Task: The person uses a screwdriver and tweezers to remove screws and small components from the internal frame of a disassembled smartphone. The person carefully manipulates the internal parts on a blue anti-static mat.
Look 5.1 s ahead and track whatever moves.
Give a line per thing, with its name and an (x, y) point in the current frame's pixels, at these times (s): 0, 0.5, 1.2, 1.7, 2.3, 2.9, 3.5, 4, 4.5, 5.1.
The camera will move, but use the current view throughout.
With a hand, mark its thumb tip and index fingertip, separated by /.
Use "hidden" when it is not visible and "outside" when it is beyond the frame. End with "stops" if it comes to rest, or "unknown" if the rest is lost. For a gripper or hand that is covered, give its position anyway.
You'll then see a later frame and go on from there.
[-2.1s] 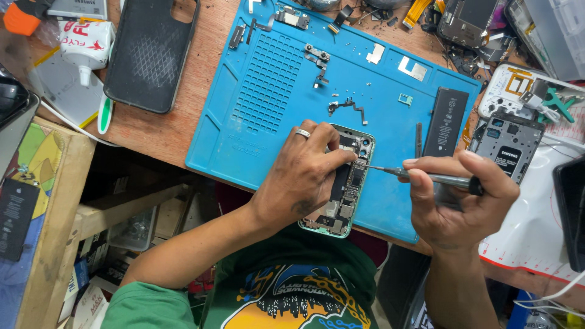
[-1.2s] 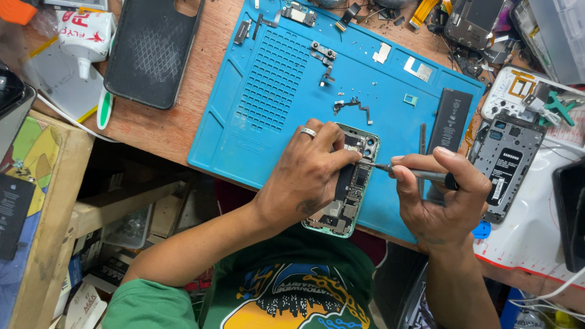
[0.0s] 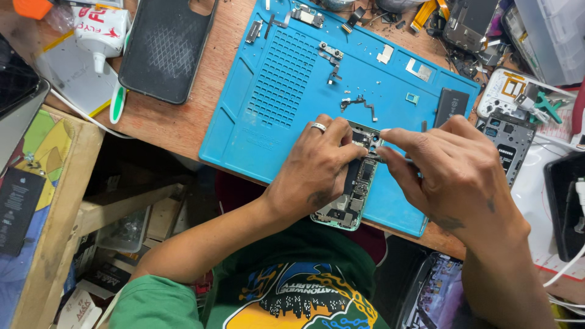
silver precision screwdriver with black cap: (384, 155) (379, 157) (393, 158) (388, 160) (428, 157) (409, 173) (403, 171) stops
left hand: (349, 162)/(360, 155) (340, 149)/(361, 131) (340, 147)/(357, 132) (340, 147)/(355, 133) (340, 147)/(356, 132) (350, 151)/(360, 130) (356, 158)/(371, 139) (358, 146)/(364, 129) (359, 155)/(374, 139) (359, 150)/(372, 133)
right hand: (380, 155)/(387, 133) (382, 159)/(390, 137) (389, 157)/(390, 130) (379, 170)/(387, 146) (414, 166)/(427, 144) (409, 194)/(405, 181) (381, 193)/(390, 178) (382, 194)/(390, 180) (383, 191)/(392, 175) (385, 191)/(394, 176)

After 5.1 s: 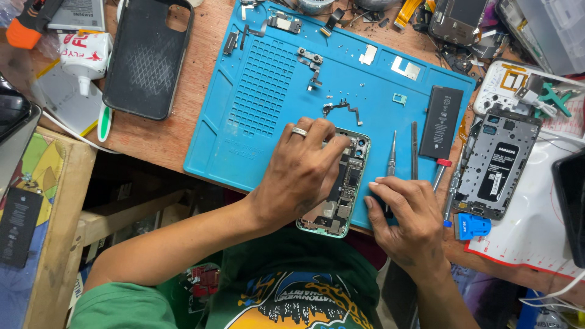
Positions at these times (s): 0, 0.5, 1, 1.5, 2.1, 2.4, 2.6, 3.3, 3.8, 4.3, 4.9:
silver precision screwdriver with black cap: (390, 172) (390, 172) (390, 172) (390, 172) (390, 172) (390, 172) (389, 174) (404, 189) (416, 198) (443, 161) (387, 165)
left hand: (334, 159)/(344, 142) (322, 154)/(335, 140) (297, 136)/(309, 128) (290, 134)/(297, 126) (315, 146)/(318, 136) (322, 149)/(324, 140) (323, 155)/(326, 145) (318, 152)/(323, 143) (323, 158)/(327, 150) (322, 158)/(328, 150) (319, 156)/(326, 150)
right hand: (367, 198)/(372, 183) (366, 200)/(373, 184) (364, 201)/(373, 184) (365, 203)/(374, 185) (364, 205)/(372, 187) (363, 217)/(373, 192) (368, 223)/(372, 200) (399, 242)/(401, 220) (413, 212)/(423, 201) (410, 162)/(477, 144) (361, 171)/(406, 146)

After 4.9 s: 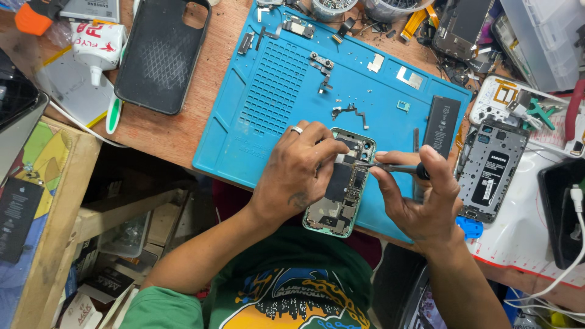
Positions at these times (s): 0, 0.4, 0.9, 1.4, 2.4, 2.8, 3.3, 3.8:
left hand: (334, 157)/(341, 151) (333, 159)/(342, 151) (332, 158)/(342, 152) (333, 156)/(341, 146) (329, 153)/(337, 140) (331, 143)/(335, 132) (344, 113)/(337, 105) (344, 115)/(336, 108)
right hand: (374, 173)/(426, 149) (368, 172)/(412, 149) (370, 180)/(401, 160) (374, 176)/(407, 159) (378, 175)/(411, 160) (376, 179)/(410, 163) (383, 179)/(420, 163) (382, 177)/(420, 159)

